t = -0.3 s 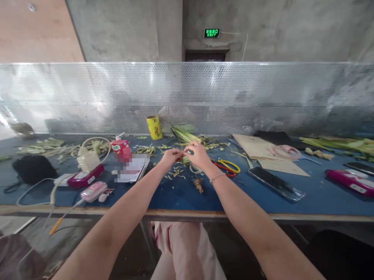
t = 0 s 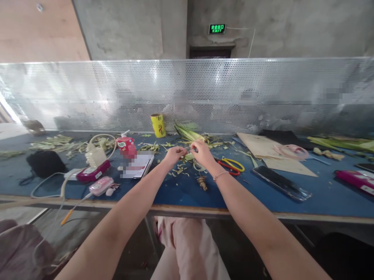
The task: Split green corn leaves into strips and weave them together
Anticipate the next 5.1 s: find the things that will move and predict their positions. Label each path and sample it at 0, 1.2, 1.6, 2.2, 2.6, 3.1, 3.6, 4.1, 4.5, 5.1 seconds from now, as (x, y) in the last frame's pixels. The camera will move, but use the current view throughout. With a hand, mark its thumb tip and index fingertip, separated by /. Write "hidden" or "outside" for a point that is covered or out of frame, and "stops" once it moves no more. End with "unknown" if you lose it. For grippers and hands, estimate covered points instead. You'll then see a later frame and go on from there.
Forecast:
left hand: (191, 151)/(187, 154) (188, 152)/(187, 153) (190, 151)/(188, 153) (191, 152)/(189, 153) (187, 152)/(189, 152) (186, 152)/(188, 152) (188, 150)/(187, 151) (184, 148)/(181, 150) (183, 149)/(181, 151) (186, 150)/(183, 153)
right hand: (192, 151)/(189, 152) (189, 151)/(189, 153) (187, 155)/(188, 157) (188, 153)/(190, 158) (188, 153)/(189, 156) (189, 153)/(189, 157) (191, 152)/(187, 154) (190, 155)/(192, 159) (189, 160)/(193, 163) (191, 164)/(193, 166)

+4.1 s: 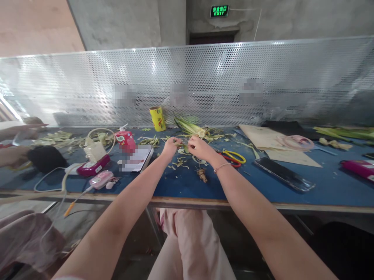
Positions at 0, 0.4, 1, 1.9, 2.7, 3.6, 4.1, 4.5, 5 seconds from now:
pale green corn leaf strips: (183, 145) (182, 147) (183, 148) (190, 143) (191, 144) (186, 140) (182, 139) (181, 141) (176, 140)
red and yellow scissors: (230, 158) (230, 158) (230, 158) (230, 158) (230, 158) (222, 160) (222, 146) (201, 143) (198, 147)
left hand: (183, 140)/(180, 143) (182, 142)/(180, 144) (185, 143)/(183, 146) (191, 144)/(188, 144) (187, 146)/(186, 143) (186, 146)/(180, 140) (181, 141)/(176, 138) (176, 138)/(174, 136) (173, 137)/(171, 135)
right hand: (189, 148)/(191, 152) (188, 152)/(192, 155) (190, 156)/(193, 158) (193, 138)/(193, 140) (192, 140)/(192, 141) (219, 160)/(222, 159) (217, 142)/(223, 142) (198, 143)/(198, 133) (194, 151)/(194, 143)

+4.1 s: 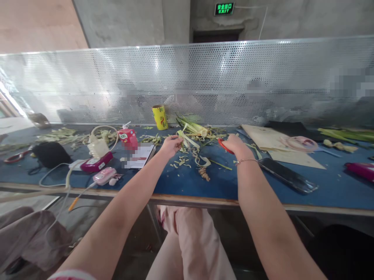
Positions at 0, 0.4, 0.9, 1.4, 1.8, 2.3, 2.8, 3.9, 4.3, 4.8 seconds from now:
pale green corn leaf strips: (184, 138) (183, 140) (178, 138) (178, 138) (181, 139) (185, 142) (185, 143) (172, 133) (173, 131) (176, 130)
red and yellow scissors: (224, 145) (204, 142) (200, 146) (200, 146) (200, 145) (200, 145) (200, 145) (202, 145) stops
left hand: (183, 139)/(178, 136) (178, 136)/(176, 134) (175, 135)/(173, 134) (175, 135)/(174, 133) (179, 136)/(178, 136) (183, 137)/(181, 136) (183, 137)/(182, 136) (178, 136)/(175, 135) stops
right hand: (219, 141)/(225, 141) (200, 142)/(201, 132) (196, 149)/(196, 141) (196, 149)/(196, 140) (196, 147)/(196, 139) (196, 147)/(194, 138) (198, 147)/(196, 138) (200, 146)/(198, 134) stops

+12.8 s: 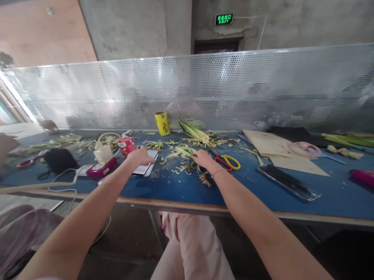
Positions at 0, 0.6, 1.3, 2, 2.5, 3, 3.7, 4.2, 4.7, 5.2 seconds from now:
pale green corn leaf strips: (184, 152) (184, 152) (189, 140) (183, 136) (191, 136) (190, 141) (192, 143) (193, 145) (192, 150) (190, 149)
smartphone with lit white screen: (146, 161) (149, 152) (141, 162) stops
left hand: (153, 161)/(144, 148) (154, 159)/(142, 142) (172, 153)/(163, 146) (195, 146)/(192, 149) (195, 147)/(192, 147) (193, 145)/(191, 147) (196, 148)/(191, 146) (197, 152)/(194, 149) (200, 154)/(195, 148) (198, 151)/(191, 147)
right hand: (192, 156)/(192, 156) (194, 157)/(193, 159) (196, 146)/(196, 139) (195, 141)/(190, 136) (198, 139)/(196, 134) (200, 147)/(198, 147) (198, 143)/(196, 147) (198, 142)/(197, 147) (196, 143)/(195, 148) (196, 145)/(193, 145)

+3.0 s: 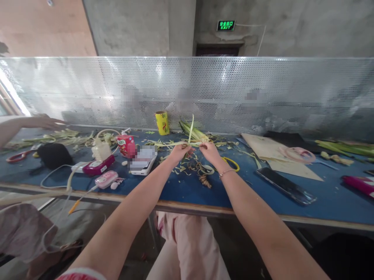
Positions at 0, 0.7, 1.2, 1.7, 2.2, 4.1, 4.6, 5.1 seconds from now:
pale green corn leaf strips: (191, 142) (192, 144) (193, 146) (192, 150) (190, 150) (193, 154) (190, 149) (188, 144)
left hand: (193, 146)/(191, 147) (196, 148)/(191, 146) (198, 153)/(194, 149) (201, 154)/(195, 149) (199, 151)/(191, 148) (194, 147)/(196, 146) (192, 144)/(191, 144) (188, 135)/(188, 144)
right hand: (200, 148)/(197, 148) (198, 144)/(196, 148) (198, 143)/(197, 148) (197, 144)/(195, 148) (196, 145)/(193, 146) (191, 144)/(188, 140) (195, 144)/(196, 140) (193, 150)/(190, 151)

